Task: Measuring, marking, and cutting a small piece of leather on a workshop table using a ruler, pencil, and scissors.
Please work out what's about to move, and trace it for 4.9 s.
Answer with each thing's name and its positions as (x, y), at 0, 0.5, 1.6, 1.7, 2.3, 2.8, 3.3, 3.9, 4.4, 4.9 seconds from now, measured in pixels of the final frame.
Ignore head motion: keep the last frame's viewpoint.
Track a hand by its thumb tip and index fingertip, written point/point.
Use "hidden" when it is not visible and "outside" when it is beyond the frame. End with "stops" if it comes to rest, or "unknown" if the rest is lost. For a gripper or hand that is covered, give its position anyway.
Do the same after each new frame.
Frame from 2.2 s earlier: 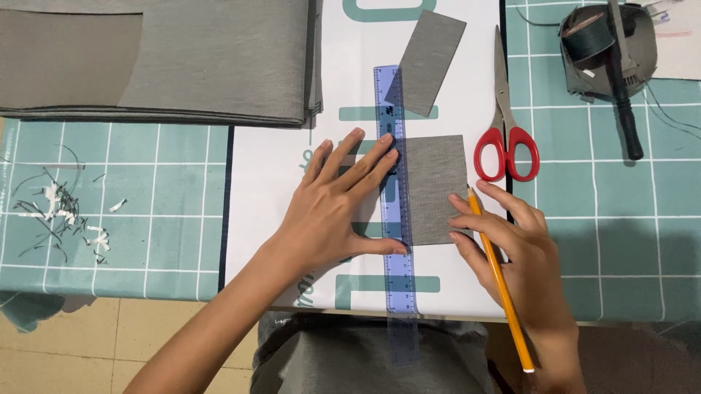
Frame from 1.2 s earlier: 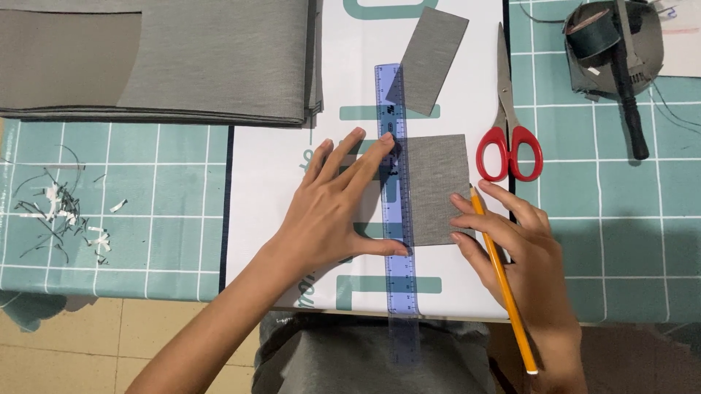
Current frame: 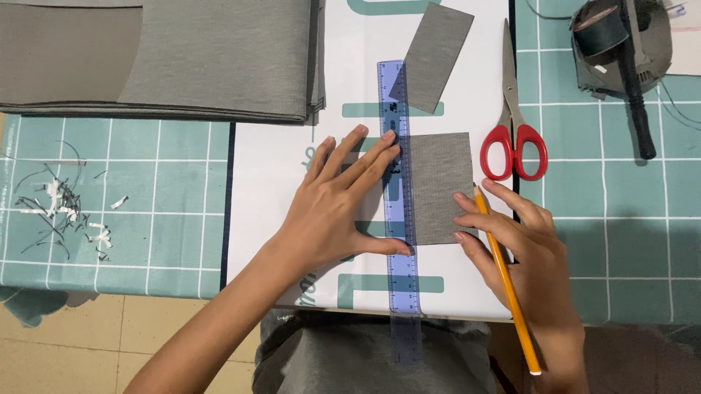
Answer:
yellow pencil: (506, 278) (506, 279) (549, 176) (540, 155) (525, 123) (516, 124) (427, 148) (439, 234) (517, 237) (489, 163)
right hand: (457, 239)/(458, 222) (456, 239)/(458, 223) (442, 158)/(458, 157) (433, 135)/(456, 147) (424, 112)/(447, 138) (422, 115)/(449, 141) (406, 130)/(426, 149) (402, 209)/(426, 229) (422, 235)/(453, 256) (423, 210)/(451, 221)

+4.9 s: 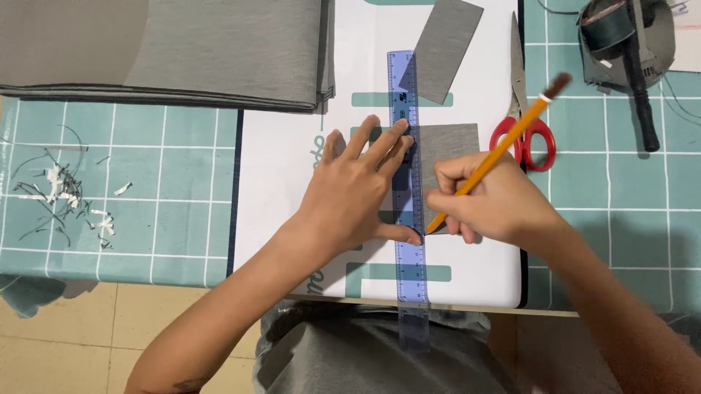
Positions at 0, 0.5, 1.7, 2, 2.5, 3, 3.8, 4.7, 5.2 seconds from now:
transparent blue ruler: (407, 200) (408, 200) (346, 184) (346, 186) (351, 180) (357, 134) (333, 83) (308, 21) (308, 21)
yellow pencil: (498, 152) (439, 75) (495, 187) (483, 166) (589, 126) (565, 161) (522, 133) outside outside
wide gray leather rectangle: (446, 155) (446, 155) (446, 155) (451, 201) (455, 155) (421, 173) stops
left hand: (420, 244)/(405, 139) (420, 245)/(405, 137) (334, 191)/(349, 134) (370, 237)/(350, 182) (359, 219)/(356, 171) (327, 189)/(375, 119) (323, 95)/(343, 57) (313, 26)/outside (340, 46)/(361, 41)
right hand: (431, 199)/(460, 210) (410, 122)/(436, 132) (452, 191)/(455, 153) (442, 193)/(470, 156) (503, 123)/(562, 98) (485, 132)/(519, 140) (496, 105)/(512, 115) outside outside

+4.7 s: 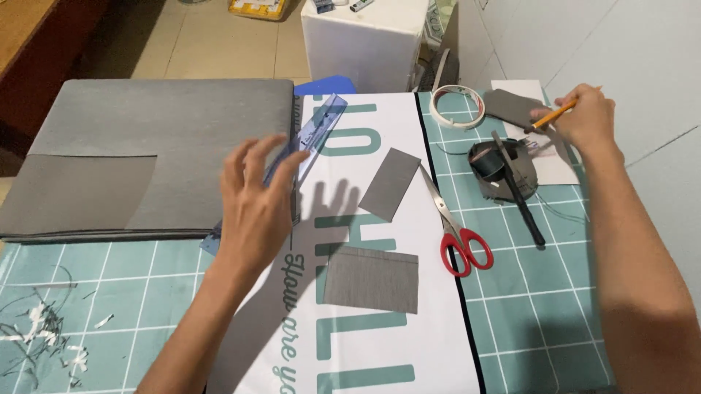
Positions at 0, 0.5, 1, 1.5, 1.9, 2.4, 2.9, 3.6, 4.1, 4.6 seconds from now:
yellow pencil: (563, 109) (612, 106) (539, 100) (533, 91) (456, 222) (471, 215) (478, 239) (410, 224) stops
wide gray leather rectangle: (371, 279) (371, 279) (371, 279) (371, 279) (373, 283) (369, 252) (369, 250) (380, 263) stops
narrow gray leather rectangle: (390, 184) (390, 184) (390, 184) (390, 184) (390, 184) (390, 184) (390, 184) (377, 193) (372, 199) (376, 190)
red-handled scissors: (450, 222) (450, 222) (450, 222) (450, 222) (443, 223) (454, 195) (445, 194) (470, 213) stops
rounded gray leather piece: (515, 108) (524, 93) (441, 112) (441, 128) stops
left hand: (280, 181)/(299, 157) (300, 193)/(313, 191) (313, 202)/(318, 198) (321, 215)/(328, 209) (360, 320)/(361, 255) (364, 282)/(353, 237) (374, 286)/(391, 268) (384, 323)/(391, 301) (378, 322)/(383, 305) (368, 310)/(377, 295)
right hand: (529, 113)/(563, 110) (560, 102)/(603, 92) (489, 106)/(520, 93) (503, 92)/(521, 85) (426, 208)/(435, 193) (456, 203)/(459, 196) (447, 203)/(433, 190) (400, 215)/(384, 196) (386, 211)/(384, 197) (389, 198)/(384, 195)

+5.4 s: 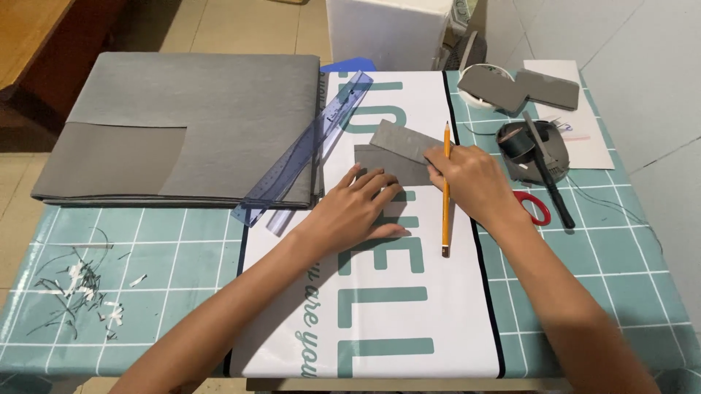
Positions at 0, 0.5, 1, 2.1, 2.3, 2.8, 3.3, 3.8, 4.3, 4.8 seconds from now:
yellow pencil: (447, 189) (472, 171) (441, 191) (524, 177) (531, 179) (501, 205) (464, 206) (463, 213) (449, 220) (482, 183)
wide gray leather rectangle: (396, 167) (395, 170) (397, 169) (392, 175) (390, 190) (379, 205) stops
narrow gray leather rectangle: (407, 143) (413, 155) (410, 151) (465, 127) (465, 130) (424, 170) (391, 217) (387, 224) (383, 230) (405, 174)
left hand: (408, 229)/(399, 189) (405, 221)/(399, 188) (396, 221)/(397, 193) (391, 221)/(397, 195) (386, 224)/(392, 207) (381, 195)/(378, 198) (346, 221)/(342, 221) (337, 220)/(335, 221) (335, 226)/(332, 226) (346, 214)/(346, 202)
right hand: (434, 164)/(438, 166) (454, 151)/(447, 139) (430, 163)/(431, 165) (455, 145)/(463, 139) (452, 147)/(461, 144) (416, 170)/(420, 171) (429, 214)/(431, 194) (430, 221)/(437, 209) (429, 230)/(443, 215) (447, 172)/(475, 171)

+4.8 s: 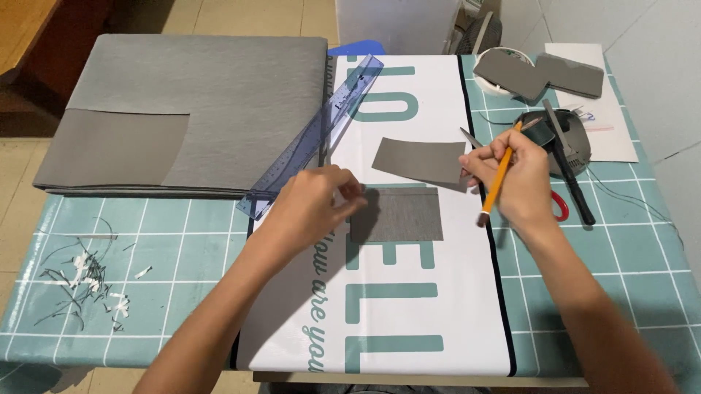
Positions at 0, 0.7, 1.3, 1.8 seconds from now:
transparent blue ruler: (312, 137) (312, 137) (320, 160) (414, 169)
yellow pencil: (501, 173) (445, 209) (445, 209) (544, 197)
wide gray leather rectangle: (395, 214) (395, 214) (403, 224) (411, 229)
left hand: (357, 204)/(358, 191) (335, 181)/(323, 143) (325, 175)/(316, 170) (379, 275)/(392, 259)
right hand: (463, 161)/(494, 159) (411, 216)/(429, 194) (422, 237)/(438, 203) (476, 156)/(448, 163)

